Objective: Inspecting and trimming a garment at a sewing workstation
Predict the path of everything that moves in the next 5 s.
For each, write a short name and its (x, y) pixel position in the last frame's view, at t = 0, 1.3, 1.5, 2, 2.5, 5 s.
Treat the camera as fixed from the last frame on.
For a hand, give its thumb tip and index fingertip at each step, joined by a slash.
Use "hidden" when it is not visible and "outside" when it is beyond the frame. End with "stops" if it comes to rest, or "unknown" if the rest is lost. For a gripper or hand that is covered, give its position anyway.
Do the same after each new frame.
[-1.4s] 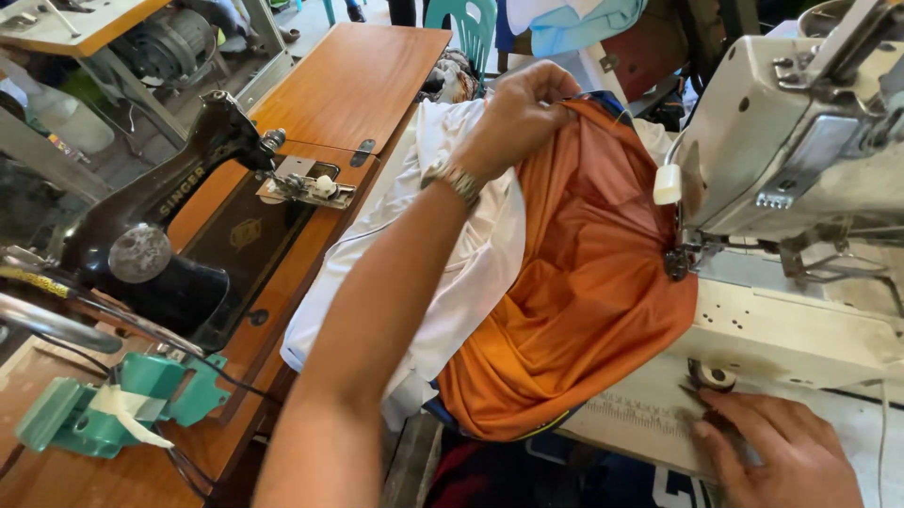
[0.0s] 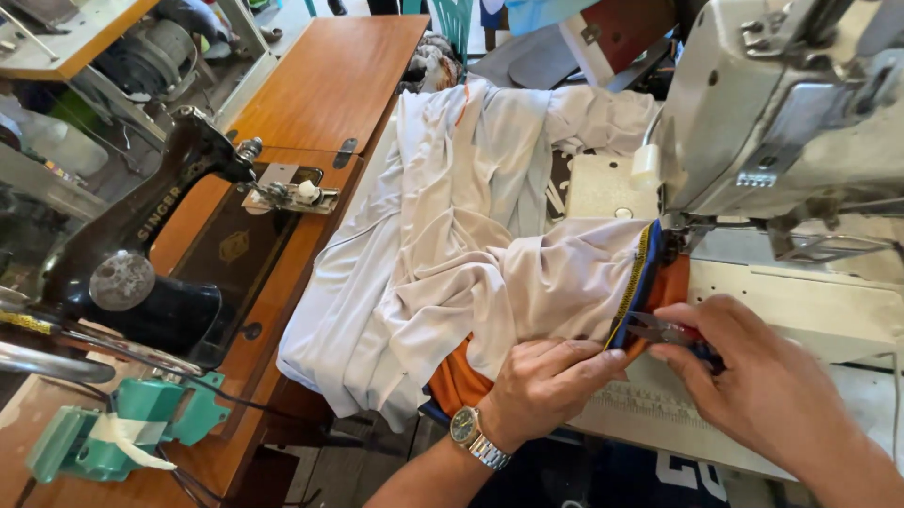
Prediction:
orange and white jersey: (544, 303) (567, 319) (568, 319) (555, 334) (535, 343) (554, 276)
red and blue thread snips: (672, 336) (716, 367) (708, 356) (613, 289) (578, 270) (707, 389)
left hand: (609, 367)/(620, 356) (513, 240)/(512, 240) (525, 239)/(526, 244) (524, 243)/(525, 247) (534, 257)/(533, 257) (425, 193)/(431, 146)
right hand: (660, 354)/(665, 320) (705, 380)/(695, 345) (684, 368)/(683, 332) (603, 305)/(612, 273) (587, 287)/(586, 257) (701, 303)/(684, 270)

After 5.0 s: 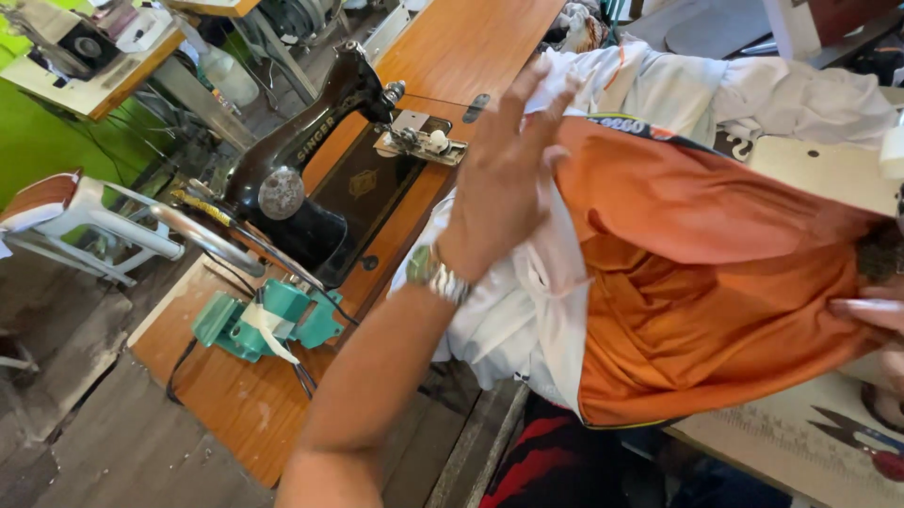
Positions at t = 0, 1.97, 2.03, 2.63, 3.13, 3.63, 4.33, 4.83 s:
orange and white jersey: (678, 275) (677, 268) (694, 259) (660, 266) (657, 260) (653, 256) (660, 253) (644, 253)
left hand: (560, 159)/(584, 107) (640, 279)/(659, 283) (685, 311)/(700, 316) (606, 207)/(596, 196) (594, 149)/(625, 149) (620, 135)/(630, 138) (563, 141)/(622, 138) (567, 138)/(630, 130)

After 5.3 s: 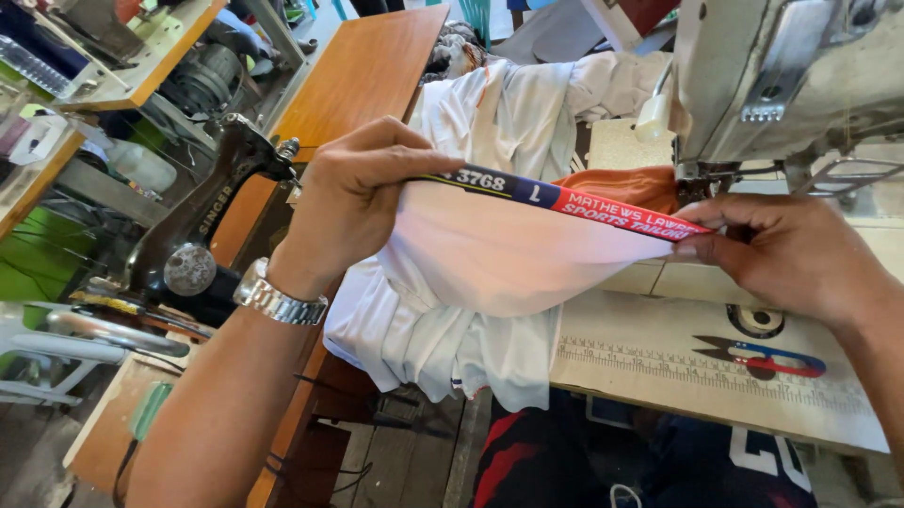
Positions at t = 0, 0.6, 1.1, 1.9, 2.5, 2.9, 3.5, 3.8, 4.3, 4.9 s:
orange and white jersey: (523, 247) (536, 257) (537, 265) (521, 278) (503, 298) (566, 273) (572, 318) (565, 285) (582, 283) (574, 267)
left hand: (412, 164)/(458, 163) (423, 203)/(443, 206) (425, 230)/(436, 242) (410, 215)/(446, 239) (435, 247)/(447, 268) (535, 328)/(534, 330) (653, 240)/(661, 216) (659, 268)/(657, 237) (647, 208)/(658, 188) (635, 151)/(647, 134)
right hand: (685, 246)/(678, 225) (674, 239)/(669, 218) (658, 243)/(655, 229) (625, 261)/(614, 239) (572, 267)/(567, 260) (644, 326)/(616, 323) (683, 441)/(652, 418) (669, 414)/(640, 397) (682, 348)/(657, 335) (729, 253)/(688, 248)

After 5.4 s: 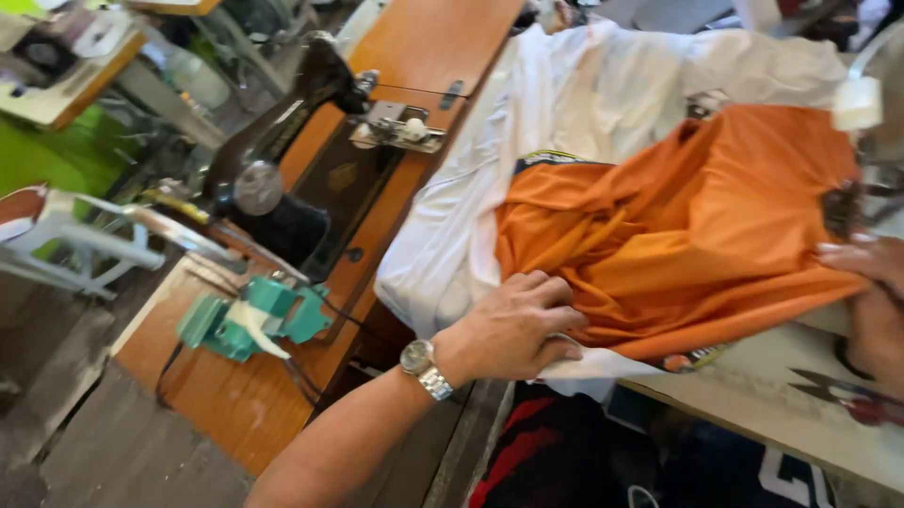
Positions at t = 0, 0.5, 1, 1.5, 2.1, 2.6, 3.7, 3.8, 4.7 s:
orange and white jersey: (678, 247) (677, 240) (670, 238) (672, 240) (680, 230) (698, 229) (667, 220) stops
left hand: (585, 344)/(578, 327) (595, 375)/(607, 338) (571, 336)/(591, 329) (533, 309)/(520, 304) (507, 238)/(514, 245) (555, 252)/(607, 256) (520, 136)/(567, 126) (518, 129)/(571, 117) (513, 135)/(489, 126)
right hand: (835, 286)/(821, 262) (847, 253)/(825, 244) (840, 255)/(816, 249) (830, 256)/(814, 246) (828, 261)/(810, 252) (833, 265)/(811, 250) (812, 267)/(816, 236) (813, 268)/(819, 234) (809, 265)/(809, 236)

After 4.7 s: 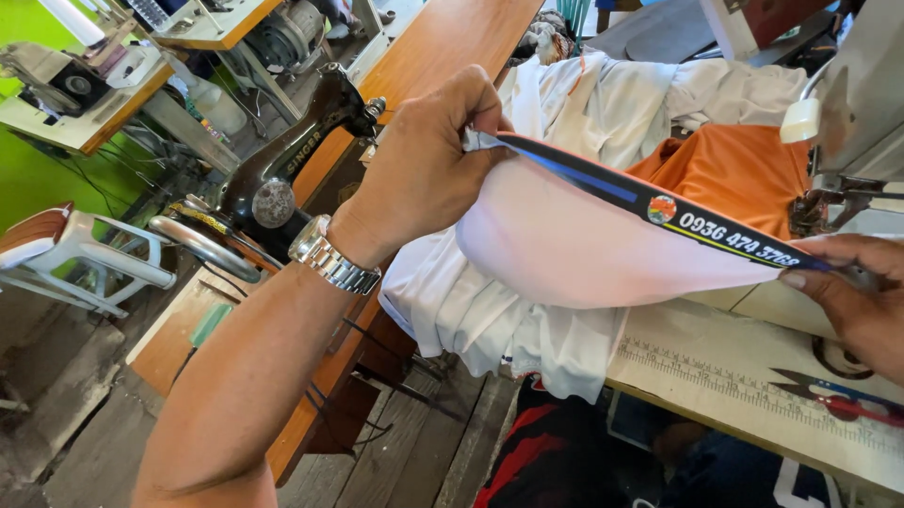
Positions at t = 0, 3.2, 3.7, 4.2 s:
orange and white jersey: (650, 226) (663, 238) (687, 239) (654, 227)
left hand: (502, 146)/(479, 138) (556, 260)/(609, 269) (546, 253)/(602, 261) (519, 174)/(547, 160)

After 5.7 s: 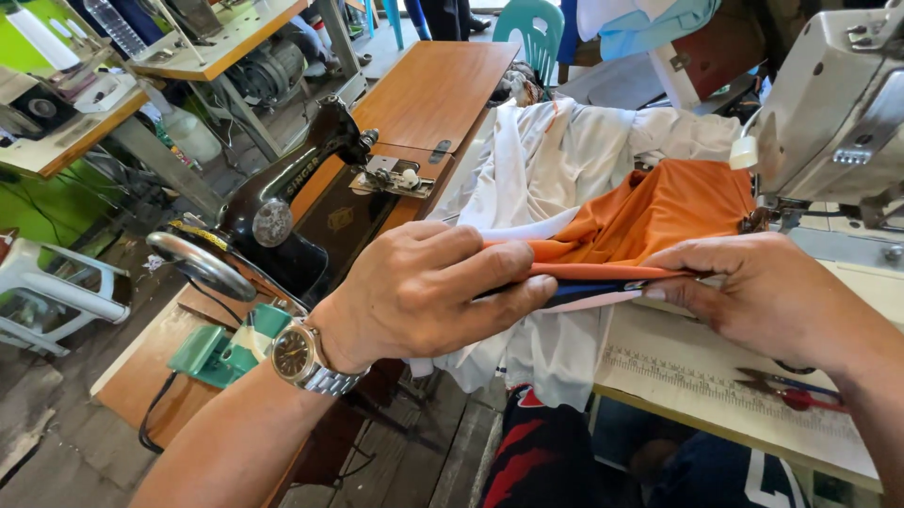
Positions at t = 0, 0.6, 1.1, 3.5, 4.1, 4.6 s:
orange and white jersey: (636, 247) (655, 288) (690, 310) (648, 248) (642, 246) (642, 243)
left hand: (537, 279)/(547, 279) (671, 459)/(628, 439) (714, 253)/(719, 241) (558, 310)/(562, 302) (524, 214)/(528, 223) (493, 225)/(513, 229)
right hand: (658, 288)/(640, 280) (694, 402)/(654, 375) (718, 491)/(680, 464) (738, 289)/(723, 277) (729, 293)/(725, 271) (722, 289)/(718, 273)

